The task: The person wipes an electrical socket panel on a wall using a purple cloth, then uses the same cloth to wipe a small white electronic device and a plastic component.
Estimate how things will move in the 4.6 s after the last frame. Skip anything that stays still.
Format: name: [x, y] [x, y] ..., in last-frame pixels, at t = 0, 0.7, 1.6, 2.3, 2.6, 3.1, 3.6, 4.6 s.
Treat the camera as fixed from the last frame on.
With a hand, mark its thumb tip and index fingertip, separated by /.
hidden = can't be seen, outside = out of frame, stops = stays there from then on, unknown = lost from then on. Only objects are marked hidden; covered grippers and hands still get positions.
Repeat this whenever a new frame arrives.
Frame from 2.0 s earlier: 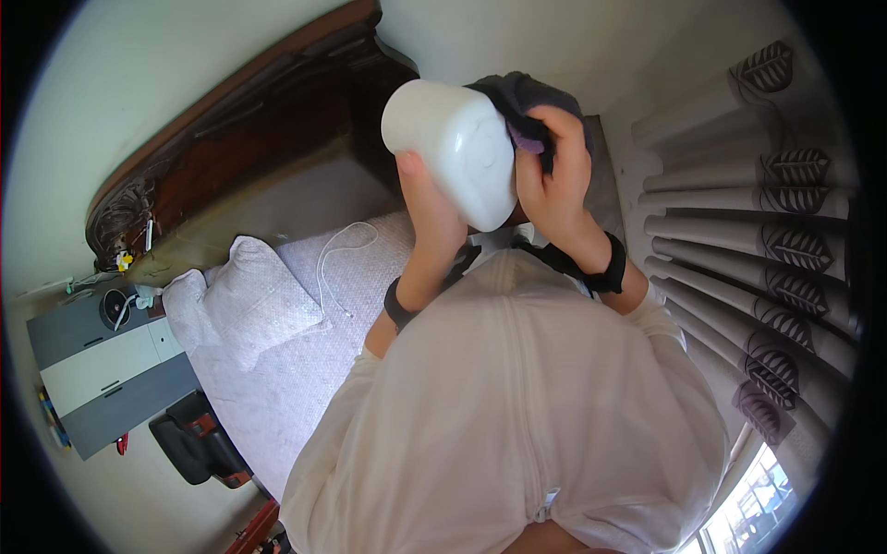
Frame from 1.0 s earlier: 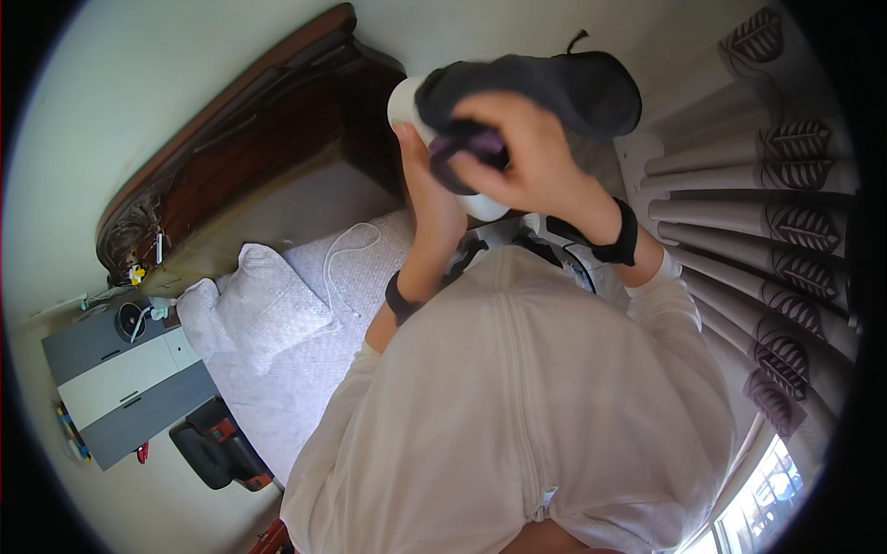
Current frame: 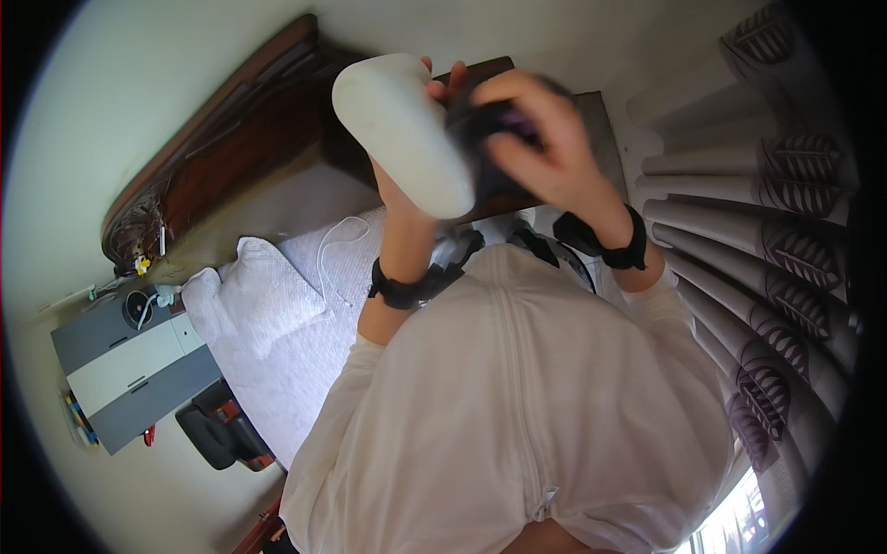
white electric lint remover: [402, 134] [437, 114] [408, 119] [427, 146] [425, 167] [402, 141] [417, 158] [425, 155]
purple and dark gray cloth: [496, 136] [517, 177] [478, 153] [446, 113] [421, 135] [452, 208] [455, 152] [468, 180]
left hand: [376, 105]/[417, 65] [368, 111]/[411, 72] [382, 108]/[383, 100] [409, 115]/[406, 108] [392, 124]/[412, 123] [361, 118]/[382, 109] [372, 123]/[410, 113] [389, 121]/[402, 110]
right hand: [497, 135]/[492, 100] [500, 182]/[504, 161] [477, 123]/[497, 113] [434, 105]/[445, 83] [417, 147]/[415, 126] [461, 218]/[458, 199] [459, 143]/[462, 124] [461, 148]/[469, 130]

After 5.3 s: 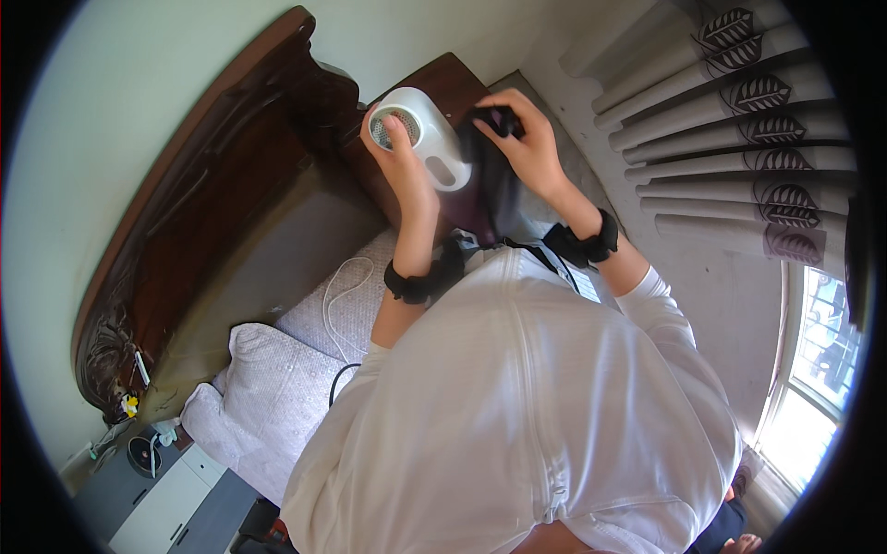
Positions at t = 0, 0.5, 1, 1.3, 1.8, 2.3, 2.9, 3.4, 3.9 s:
white electric lint remover: [423, 136] [401, 128] [413, 116] [406, 127] [390, 134] [384, 137] [409, 180] [381, 171] [363, 171]
purple and dark gray cloth: [488, 159] [481, 178] [446, 102] [452, 136] [437, 123] [429, 141] [500, 193] [512, 215] [496, 203]
left hand: [381, 117]/[378, 105] [342, 134]/[353, 107] [372, 122]/[378, 94] [362, 122]/[365, 107] [357, 125]/[348, 136] [365, 125]/[350, 135] [393, 151]/[386, 164] [374, 149]/[361, 168] [383, 164]/[350, 172]
right hand: [479, 124]/[481, 105] [477, 169]/[475, 151] [443, 105]/[445, 81] [472, 152]/[452, 129] [437, 120]/[432, 102] [456, 176]/[433, 163] [510, 189]/[510, 178] [532, 231]/[535, 220] [513, 222]/[510, 209]

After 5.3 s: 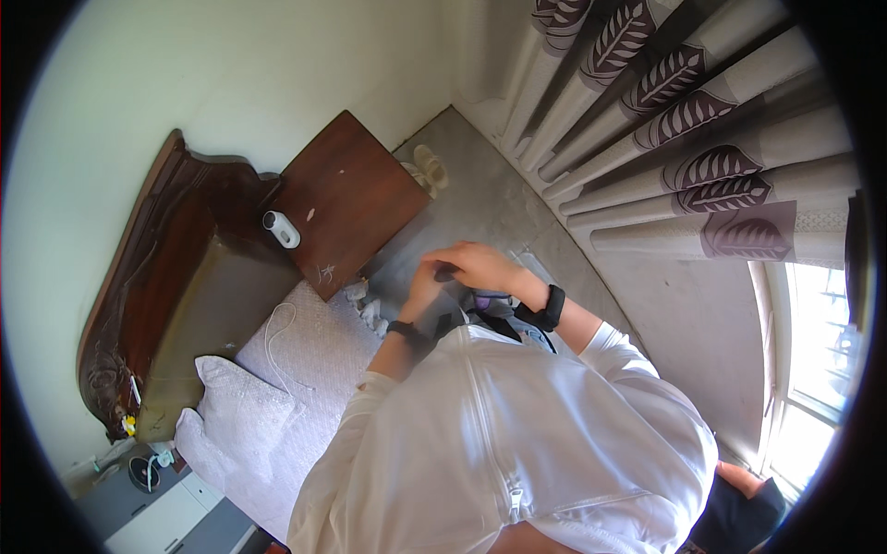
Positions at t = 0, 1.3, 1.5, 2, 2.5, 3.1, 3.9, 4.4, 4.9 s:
purple and dark gray cloth: [460, 287] [505, 334] [552, 318] [568, 334] [531, 325] [503, 336] [644, 306] [719, 303] [715, 296]
left hand: [449, 268]/[448, 258] [478, 343]/[474, 337] [515, 328]/[510, 324] [532, 328]/[527, 324] [499, 324]/[496, 321] [483, 344]/[484, 342] [623, 303]/[637, 284] [695, 314]/[700, 294] [705, 315]/[701, 303]
right hand: [456, 273]/[428, 258] [539, 351]/[523, 340] [581, 338]/[571, 324] [606, 339]/[601, 327] [572, 325]/[559, 318] [532, 346]/[517, 344] [669, 329]/[664, 323] [734, 310]/[753, 290] [729, 286]/[740, 271]

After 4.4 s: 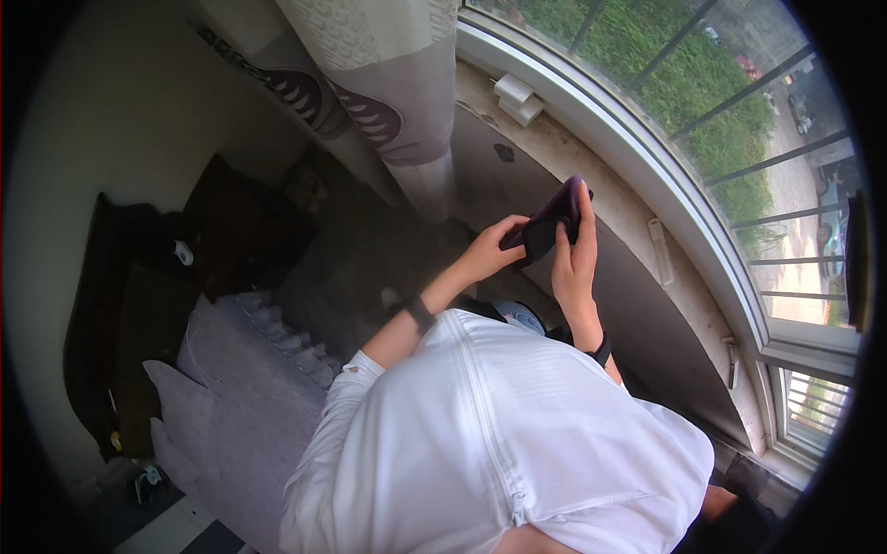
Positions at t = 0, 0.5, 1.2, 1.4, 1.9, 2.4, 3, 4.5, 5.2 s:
purple and dark gray cloth: [546, 224] [548, 219] [491, 201] [488, 204] [479, 227] [478, 222] [516, 225] [510, 206] [465, 163]
gray leaf-patterned curtain: [353, 97] [353, 97] [353, 97] [353, 97] [353, 97] [353, 97] [353, 97] [330, 82] [205, 87]
left hand: [525, 251]/[530, 224] [545, 250]/[542, 236] [466, 231]/[460, 204] [452, 214]/[443, 188] [434, 214]/[437, 212] [429, 213]/[433, 213] [506, 254]/[514, 237] [373, 109]/[359, 88] [357, 102]/[364, 81]
right hand: [561, 225]/[581, 184] [562, 198]/[573, 172] [528, 205]/[517, 171] [542, 199]/[521, 167] [534, 195]/[517, 154] [516, 199]/[506, 170] [514, 221]/[513, 195] [528, 195]/[530, 179] [490, 144]/[494, 129]

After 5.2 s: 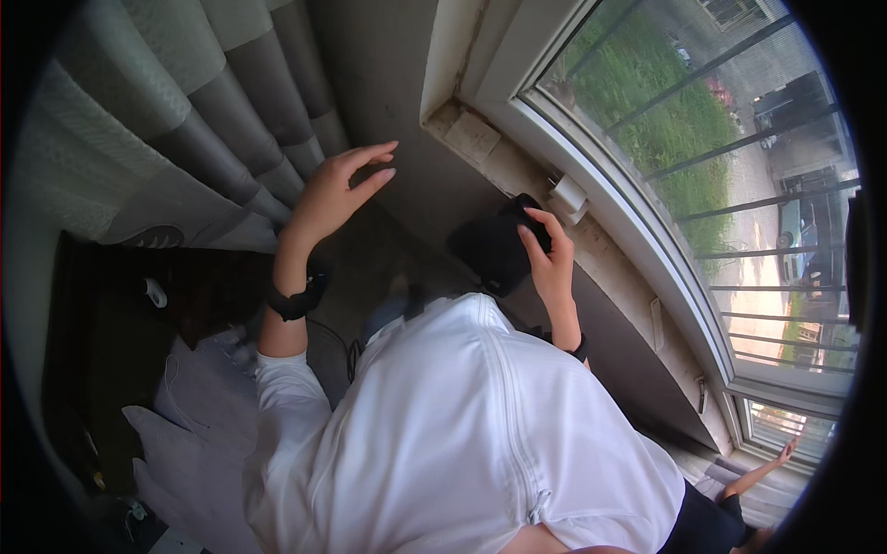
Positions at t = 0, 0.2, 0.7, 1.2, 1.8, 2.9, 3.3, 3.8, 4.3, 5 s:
purple and dark gray cloth: [496, 245] [496, 246] [485, 253] [517, 260] [518, 244] [460, 303] [371, 405] [319, 429] [342, 418] [346, 414]
flat white plastic cover: [471, 137] [471, 137] [471, 137] [491, 156] [491, 240] [447, 329] [355, 417] [296, 448] [313, 442] [318, 436]
gray leaf-patterned curtain: [194, 138] [171, 144] [175, 135] [226, 111] [425, 186] stops
left hand: [386, 171]/[394, 144] [411, 137]/[417, 120] [482, 159]/[465, 116] [486, 171]/[464, 133] [477, 243]/[469, 220] [443, 324]/[410, 282] [364, 406]/[329, 357] [317, 445]/[290, 390] [330, 426]/[289, 387] [339, 425]/[294, 385]
right hand: [523, 228]/[528, 212] [518, 223]/[524, 207] [515, 234]/[522, 218] [540, 243]/[544, 229] [508, 257]/[509, 239] [463, 312]/[455, 298] [370, 393]/[348, 393] [334, 434]/[314, 441] [344, 404]/[323, 398] [348, 408]/[330, 396]

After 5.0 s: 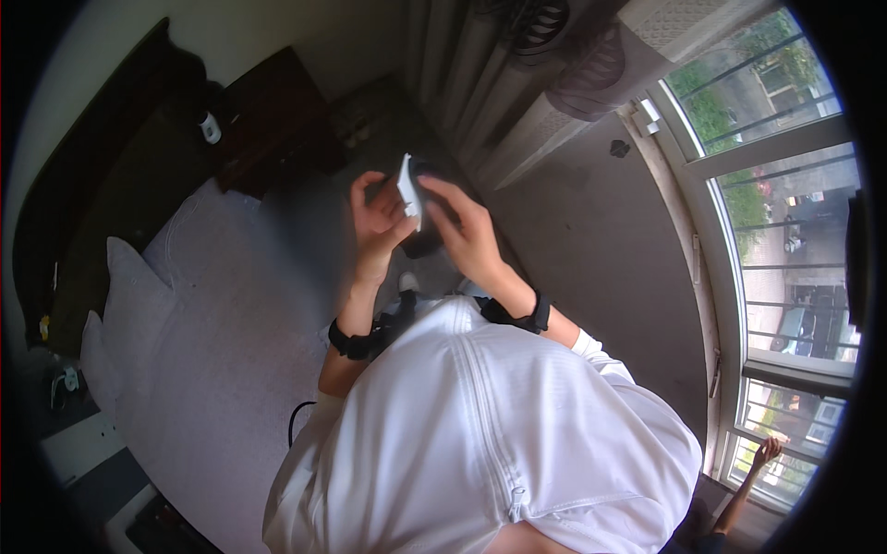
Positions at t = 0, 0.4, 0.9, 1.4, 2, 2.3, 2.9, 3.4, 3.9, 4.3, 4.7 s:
purple and dark gray cloth: [427, 211] [429, 206] [428, 220] [412, 234] [412, 191] [415, 160] [396, 170] [395, 148] [400, 155] [428, 175] [365, 173]
flat white plastic cover: [409, 193] [404, 180] [408, 217] [409, 243] [385, 170] [404, 185] [383, 174] [386, 177] [390, 179] [363, 186] hidden
left hand: [414, 220]/[380, 170] [411, 201]/[381, 167] [391, 207]/[388, 173] [410, 251]/[408, 218] [370, 175]/[389, 144] [381, 175]/[413, 145] [356, 178]/[383, 140] [363, 178]/[390, 147] [368, 181]/[383, 145] [319, 188]/[345, 140] [329, 195]/[355, 148]
right hand: [431, 206]/[424, 180] [418, 219]/[416, 188] [423, 220]/[412, 207] [420, 239]/[407, 230] [421, 202]/[410, 172] [415, 191]/[408, 156] [402, 206]/[390, 179] [399, 182]/[390, 156] [404, 161]/[398, 135] [447, 146]/[440, 124] [377, 207]/[358, 192]

